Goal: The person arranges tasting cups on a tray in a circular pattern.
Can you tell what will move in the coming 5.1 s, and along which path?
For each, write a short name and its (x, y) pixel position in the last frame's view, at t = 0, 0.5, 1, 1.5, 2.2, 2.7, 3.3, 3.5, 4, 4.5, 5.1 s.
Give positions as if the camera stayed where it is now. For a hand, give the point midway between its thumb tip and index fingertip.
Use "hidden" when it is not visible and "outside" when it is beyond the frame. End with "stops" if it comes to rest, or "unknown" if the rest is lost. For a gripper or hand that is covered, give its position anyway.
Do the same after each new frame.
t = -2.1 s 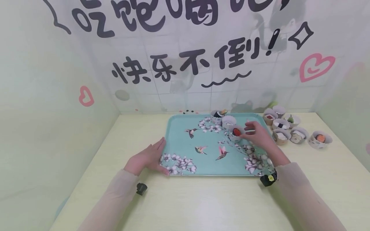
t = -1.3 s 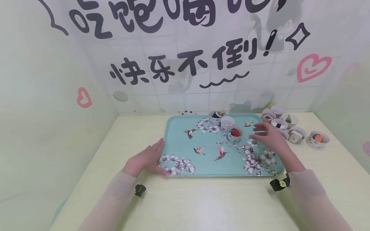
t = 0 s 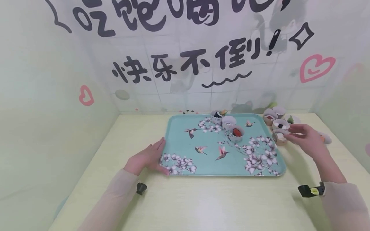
right hand: (282, 130) (294, 129) (306, 126) (318, 126) (320, 131) (320, 134) (318, 137) (317, 137) (318, 139) stops

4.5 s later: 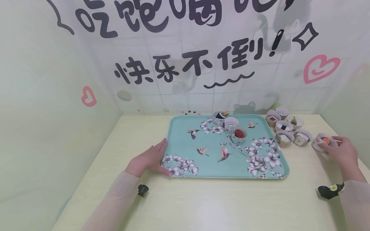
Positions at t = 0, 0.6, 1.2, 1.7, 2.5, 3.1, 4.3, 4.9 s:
paper cup with orange sushi: (325, 142) (326, 143) (325, 142) (313, 142) (285, 141) (263, 141) (243, 147) (243, 148)
right hand: (324, 140) (325, 140) (322, 140) (307, 140) (279, 139) (256, 139) (237, 145) (238, 145)

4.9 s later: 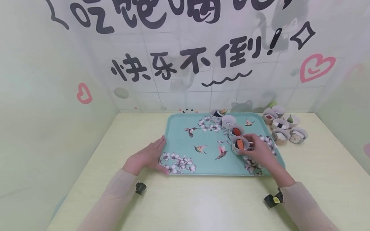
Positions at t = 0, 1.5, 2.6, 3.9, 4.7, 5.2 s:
right hand: (235, 143) (260, 137) (294, 122) (294, 131) (297, 132) (299, 131)

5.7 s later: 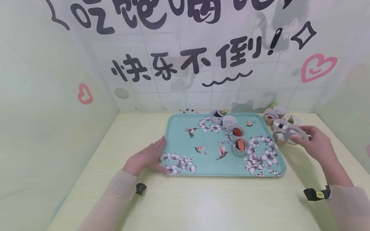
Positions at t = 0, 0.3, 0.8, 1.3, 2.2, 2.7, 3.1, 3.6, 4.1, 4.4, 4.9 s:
paper cup with white sushi: (296, 135) (285, 136) (267, 139) (245, 144) (234, 153) (233, 156) stops
right hand: (290, 131) (280, 132) (260, 136) (240, 141) (227, 152) (227, 155) (230, 156) (232, 152) (244, 146) (255, 141) (270, 133)

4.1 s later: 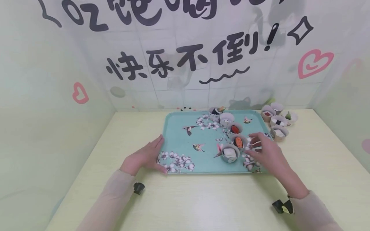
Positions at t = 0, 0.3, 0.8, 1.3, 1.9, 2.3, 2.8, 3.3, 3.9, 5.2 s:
paper cup with white sushi: (279, 133) (279, 133) (279, 133) (279, 133) (279, 133) (280, 133) (282, 133) (284, 129) (272, 129) (214, 139)
right hand: (242, 143) (253, 138) (268, 129) (278, 123) (276, 129) (274, 131) (277, 131) (279, 128) (266, 127) (209, 138)

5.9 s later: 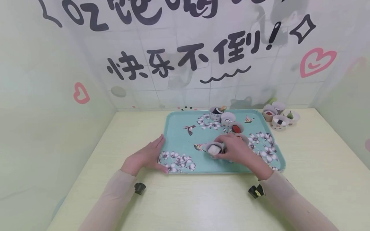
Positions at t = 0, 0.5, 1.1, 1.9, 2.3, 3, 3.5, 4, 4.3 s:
right hand: (209, 150) (215, 147) (231, 135) (263, 119) (276, 117) (278, 121) (276, 121) (278, 121) (280, 122)

